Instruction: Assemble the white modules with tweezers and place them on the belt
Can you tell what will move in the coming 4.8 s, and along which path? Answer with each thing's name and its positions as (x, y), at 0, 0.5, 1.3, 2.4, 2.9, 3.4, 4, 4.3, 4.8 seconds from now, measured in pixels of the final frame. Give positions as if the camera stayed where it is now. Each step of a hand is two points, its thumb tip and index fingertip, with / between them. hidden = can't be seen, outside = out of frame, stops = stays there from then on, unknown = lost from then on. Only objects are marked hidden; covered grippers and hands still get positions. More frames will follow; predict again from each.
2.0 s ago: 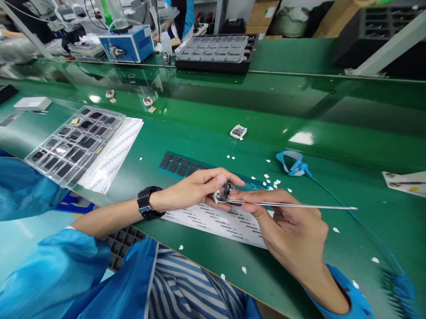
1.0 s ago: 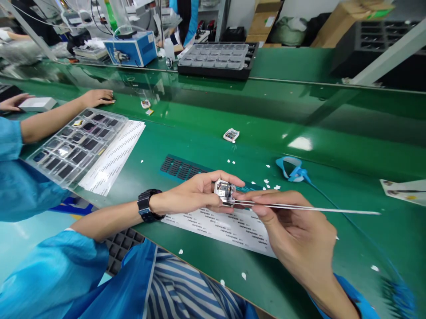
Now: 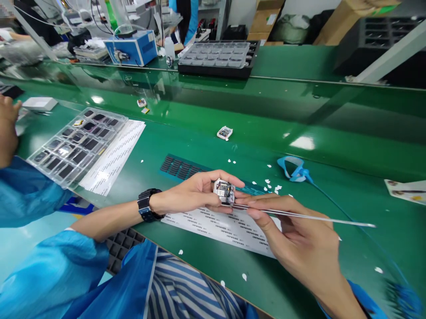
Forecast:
metal tweezers: (301, 215) (311, 220) (306, 226) (278, 187) (258, 190) (288, 189) (284, 194) stops
white module with yellow battery: (224, 191) (224, 193) (221, 190) (205, 168) (216, 187) (225, 196) (227, 200) stops
left hand: (230, 207)/(244, 187) (231, 210)/(246, 190) (231, 208)/(243, 191) (218, 175)/(218, 166) (224, 195)/(229, 185) (228, 203)/(233, 196) (228, 208)/(236, 203) stops
right hand: (247, 206)/(243, 207) (249, 207)/(249, 206) (247, 208)/(248, 210) (249, 189)/(250, 192) (234, 192)/(235, 194) (267, 198)/(267, 199) (260, 202)/(261, 203) stops

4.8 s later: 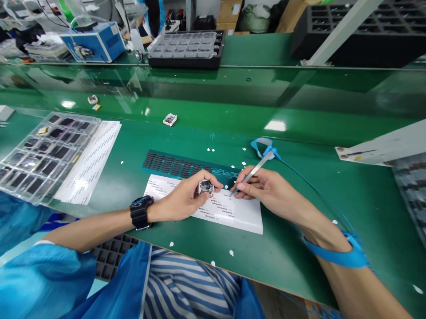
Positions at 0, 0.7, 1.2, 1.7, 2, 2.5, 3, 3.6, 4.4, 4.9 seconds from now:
metal tweezers: (254, 172) (261, 174) (256, 179) (255, 180) (255, 182) (280, 172) (278, 167) (273, 170) (233, 210) (255, 191)
white module with yellow battery: (206, 187) (198, 180) (195, 180) (196, 180) (196, 180) (194, 172) (171, 112) stops
white module with circuit board: (170, 119) (170, 119) (170, 119) (170, 119) (170, 119) (170, 119) (172, 125) (174, 133) (205, 178) (207, 179)
left hand: (209, 194)/(218, 187) (219, 197)/(222, 168) (218, 197)/(219, 171) (220, 197)/(220, 172) (216, 188)/(218, 172) (213, 180)/(210, 162) (167, 118)/(161, 104) (187, 137)/(185, 132) (215, 191)/(218, 168) (217, 193)/(219, 171)
right hand: (233, 184)/(238, 185) (231, 175)/(237, 178) (222, 181)/(231, 182) (222, 182)/(231, 183) (219, 182)/(227, 184) (248, 166)/(255, 168) (243, 163)/(247, 168) (245, 167)/(244, 172) (222, 192)/(212, 190) (225, 185)/(223, 189)

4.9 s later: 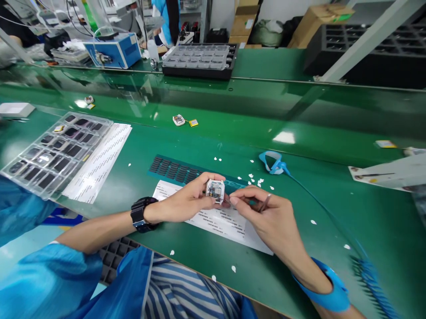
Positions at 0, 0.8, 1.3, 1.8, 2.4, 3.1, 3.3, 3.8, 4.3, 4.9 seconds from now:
metal tweezers: (262, 206) (247, 220) (247, 219) (244, 218) (242, 226) (253, 220) (255, 211) (262, 213) (259, 213) (235, 230)
white module with circuit board: (215, 191) (215, 187) (219, 191) (217, 196) (219, 201) (221, 199) (222, 200) (219, 206) (219, 205) (222, 209)
left hand: (222, 204)/(225, 182) (221, 192)/(225, 175) (226, 199)/(233, 176) (232, 212)/(222, 188) (231, 213)/(223, 197) (233, 205)/(225, 199) (233, 203)/(226, 199) (227, 207)/(220, 204) (226, 207)/(219, 204) (227, 199)/(223, 202)
right hand: (231, 196)/(228, 200) (235, 199)/(229, 199) (239, 195)/(232, 197) (233, 196)/(231, 201) (232, 199)/(231, 203) (231, 197)/(233, 192) (228, 199)/(227, 193) (225, 205)/(222, 202) (227, 203)/(222, 203) (230, 205)/(220, 203)

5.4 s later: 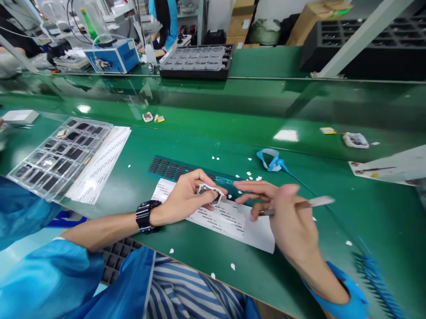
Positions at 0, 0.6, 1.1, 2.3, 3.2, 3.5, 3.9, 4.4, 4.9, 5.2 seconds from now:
metal tweezers: (252, 209) (275, 187) (264, 189) (261, 194) (267, 201) (268, 203) (284, 199) (287, 196) (274, 186) (239, 184)
white module with circuit board: (210, 194) (209, 187) (210, 192) (211, 190) (212, 189) (212, 189) (209, 186) (208, 184) (213, 185) (224, 195)
left hand: (222, 193)/(211, 187) (221, 192)/(215, 185) (222, 195)/(211, 191) (216, 197)/(218, 180) (212, 206)/(211, 182) (219, 201)/(212, 183) (219, 196)/(209, 181) (214, 196)/(208, 178) (221, 201)/(215, 175) (230, 211)/(224, 174)

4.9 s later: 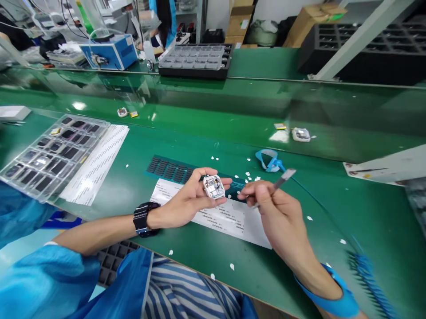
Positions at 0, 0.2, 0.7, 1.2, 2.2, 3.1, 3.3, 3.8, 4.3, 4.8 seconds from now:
metal tweezers: (274, 187) (239, 184) (332, 169) hidden hidden (241, 196) (229, 207) (232, 209) (235, 210) (238, 212)
white module with circuit board: (214, 186) (225, 196) (327, 191) hidden hidden hidden hidden hidden hidden hidden
white module with yellow battery: (301, 135) (301, 135) (301, 135) (301, 135) (281, 125) (210, 189) (210, 191) (210, 189) (210, 189) (213, 192)
left hand: (221, 202)/(215, 176) (230, 212)/(224, 174) (232, 207)/(218, 183) (236, 216)/(227, 201) (229, 219)/(227, 210) (217, 186)/(218, 181) (219, 186)/(216, 183) (221, 187)/(214, 182) (218, 185)/(214, 181) (221, 190)/(216, 186)
right hand: (255, 183)/(243, 194) (228, 197)/(225, 195) (287, 179)/(286, 168) unknown

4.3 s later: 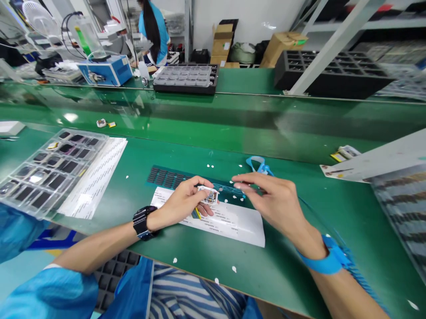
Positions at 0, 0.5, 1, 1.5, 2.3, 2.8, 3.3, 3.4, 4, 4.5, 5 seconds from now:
metal tweezers: (232, 214) (235, 216) (233, 211) (235, 214) (244, 199) (246, 192) (240, 202) (239, 201) (272, 191) (255, 193) (250, 190)
white module with yellow battery: (208, 195) (210, 198) (207, 195) (210, 197) (210, 202) (212, 200) (210, 202) (210, 203) (209, 200) (211, 210) (212, 210)
left hand: (215, 191)/(212, 187) (219, 195)/(214, 192) (219, 194)/(213, 191) (222, 197)/(214, 195) (219, 202)/(214, 201) (217, 196)/(212, 197) (216, 203)/(214, 200) (216, 204)/(213, 200) (216, 198)/(210, 194) (216, 214)/(217, 207) (216, 212)/(217, 207)
right hand: (239, 182)/(229, 182) (233, 193)/(220, 196) (221, 194)/(215, 196) (220, 195)/(217, 200) (213, 200)/(216, 200) (217, 193)/(214, 199) (216, 198)/(213, 198) (216, 199)/(212, 197) (269, 173)/(242, 205) (233, 201)/(236, 203) (225, 202)/(230, 204)

